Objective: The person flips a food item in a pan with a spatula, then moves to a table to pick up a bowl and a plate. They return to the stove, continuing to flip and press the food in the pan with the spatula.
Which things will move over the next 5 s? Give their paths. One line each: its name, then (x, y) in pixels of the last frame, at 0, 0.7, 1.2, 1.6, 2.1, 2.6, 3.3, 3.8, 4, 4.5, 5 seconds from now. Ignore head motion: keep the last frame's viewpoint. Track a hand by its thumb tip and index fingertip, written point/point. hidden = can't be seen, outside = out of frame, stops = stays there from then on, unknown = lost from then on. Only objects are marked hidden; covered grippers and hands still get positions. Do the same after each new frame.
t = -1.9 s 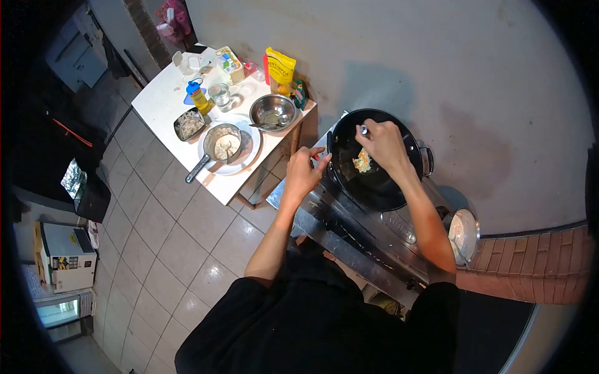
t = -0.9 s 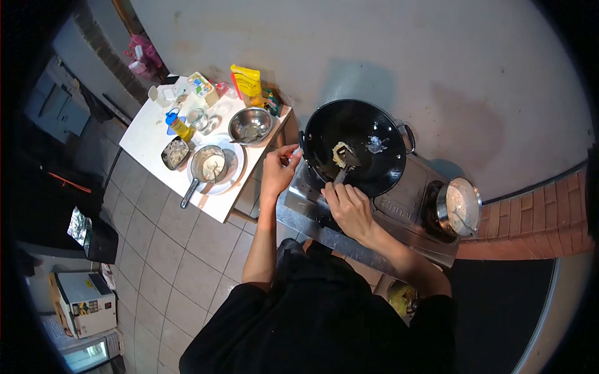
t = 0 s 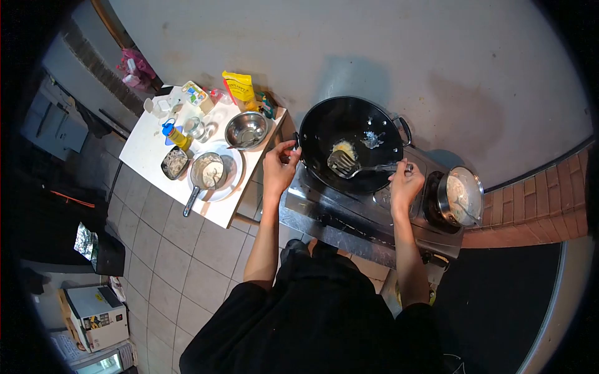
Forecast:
slotted metal spatula: (365, 168) (400, 177) (394, 195) (398, 192) stops
small saucepan of batter: (208, 171) (208, 171) (208, 171) (208, 171) (208, 171) (209, 171) (205, 165) (136, 162) (132, 169) (140, 177) (149, 168)
left hand: (298, 148)/(293, 140) (301, 149)/(293, 149) (298, 145)/(291, 145) (282, 169)/(279, 165) (192, 205)/(189, 202) (208, 197)/(210, 197) (205, 197)/(204, 200) (145, 187)/(143, 192) (144, 189)/(144, 193) (153, 193)/(152, 198) (159, 183)/(159, 186)
right hand: (402, 156)/(397, 166) (433, 204)/(431, 195) (413, 227)/(418, 218) (418, 228)/(421, 220) (309, 219)/(311, 221) (246, 231)/(253, 235) (252, 226)/(253, 230) (223, 208)/(224, 210) (224, 211)/(226, 213) (218, 187)/(218, 181) (210, 183)/(212, 176)

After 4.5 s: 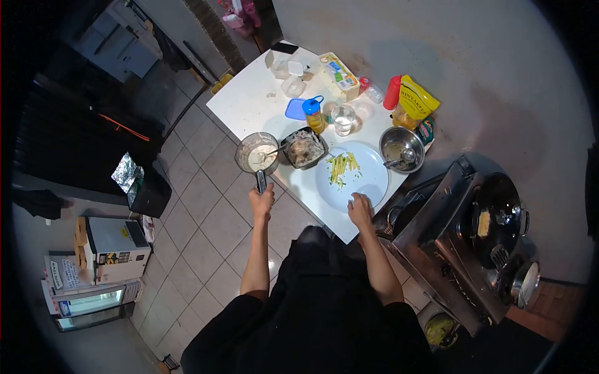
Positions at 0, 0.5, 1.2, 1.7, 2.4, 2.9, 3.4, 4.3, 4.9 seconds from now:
small saucepan of batter: (257, 153) (263, 139) (272, 120) stops
left hand: (272, 180)/(269, 185) (273, 163)/(271, 167) (278, 145)/(272, 145) (292, 143)/(289, 130) (351, 197)/(353, 197) (463, 223)/(461, 219) (475, 221)/(475, 212) (468, 215)/(464, 209) (477, 211)/(469, 208)
right hand: (352, 198)/(353, 191) (340, 187)/(346, 180) (346, 183)/(349, 182) (360, 196)/(360, 200) (385, 208)/(384, 207) (469, 275)/(463, 279) (506, 286)/(509, 282) (487, 284)/(495, 277) (499, 285)/(502, 283)

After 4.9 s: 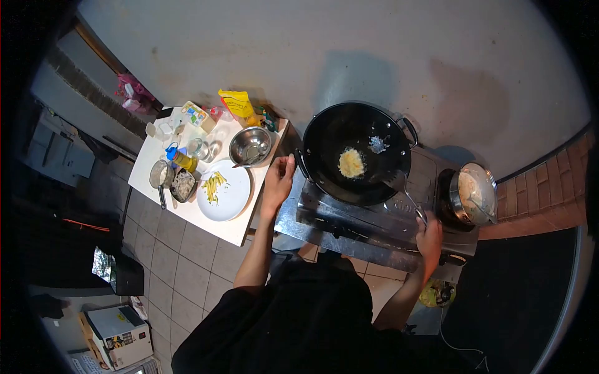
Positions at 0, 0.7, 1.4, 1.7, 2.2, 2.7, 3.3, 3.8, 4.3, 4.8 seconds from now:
slotted metal spatula: (409, 196) (380, 175) (367, 163) (365, 172) (366, 174) (389, 175) (372, 172) (370, 170) (375, 170) (376, 172)
left hand: (295, 156)/(294, 159) (292, 151)/(295, 160) (305, 158)/(299, 169) (306, 161)/(298, 171) (305, 162)/(298, 172) (307, 159)/(300, 169) (308, 166)/(298, 165) (308, 165)/(299, 166) (308, 164)/(300, 168) (308, 164)/(301, 171)
right hand: (419, 215)/(426, 210) (396, 192)/(395, 186) (385, 164)/(379, 169) (378, 170)/(371, 174) (375, 173)/(372, 177) (408, 173)/(396, 179) (386, 167)/(378, 173) (380, 168)/(379, 174) (390, 165)/(382, 171) (390, 167)/(381, 172)

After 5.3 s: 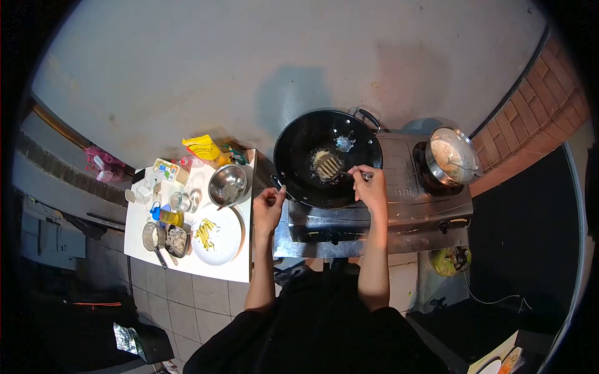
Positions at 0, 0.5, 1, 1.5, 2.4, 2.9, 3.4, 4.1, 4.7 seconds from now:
slotted metal spatula: (344, 172) (343, 171) (336, 172) (344, 172) (344, 175) (355, 176) (348, 175) (359, 174) (349, 177)
right hand: (353, 167)/(349, 173) (351, 165)/(346, 171) (343, 168)/(340, 173) (354, 166)/(352, 172) (351, 170)/(350, 174) (369, 164)/(365, 173) (356, 164)/(356, 174) (368, 169)/(368, 171) (358, 176)/(356, 173)

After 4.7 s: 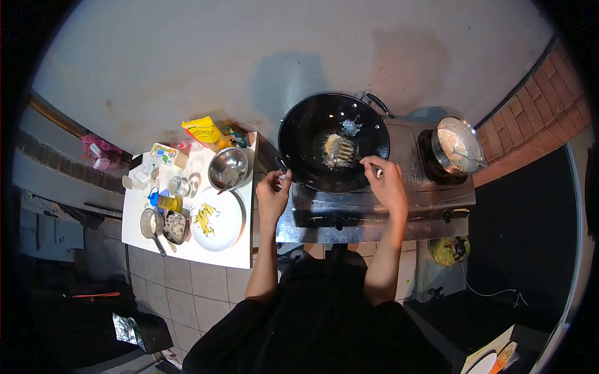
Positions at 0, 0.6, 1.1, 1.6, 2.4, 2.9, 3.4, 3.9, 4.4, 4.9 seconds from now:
slotted metal spatula: (358, 161) (349, 167) (338, 169) (321, 162) (233, 129) (229, 165) (237, 160) (377, 155) (355, 157) (359, 156)
right hand: (367, 161)/(365, 157) (359, 168)/(357, 165) (355, 162)/(349, 167) (345, 148)/(337, 157) (239, 117)/(240, 123) (233, 175)/(232, 170) (249, 166)/(248, 166) (408, 165)/(405, 164) (370, 153)/(363, 155) (370, 145)/(365, 151)

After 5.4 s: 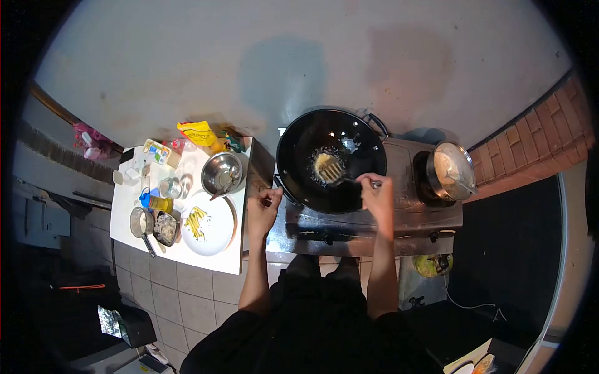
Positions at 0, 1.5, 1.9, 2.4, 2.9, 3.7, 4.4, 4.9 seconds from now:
slotted metal spatula: (349, 179) (354, 176) (352, 178) (363, 180) (352, 179) (357, 180) (379, 165) (369, 168)
right hand: (362, 175)/(357, 180) (371, 171)/(364, 174) (361, 175)/(358, 183) (379, 173)/(373, 180) (361, 175)/(362, 184) (370, 172)/(365, 186) (384, 153)/(388, 158) (372, 147)/(381, 153)

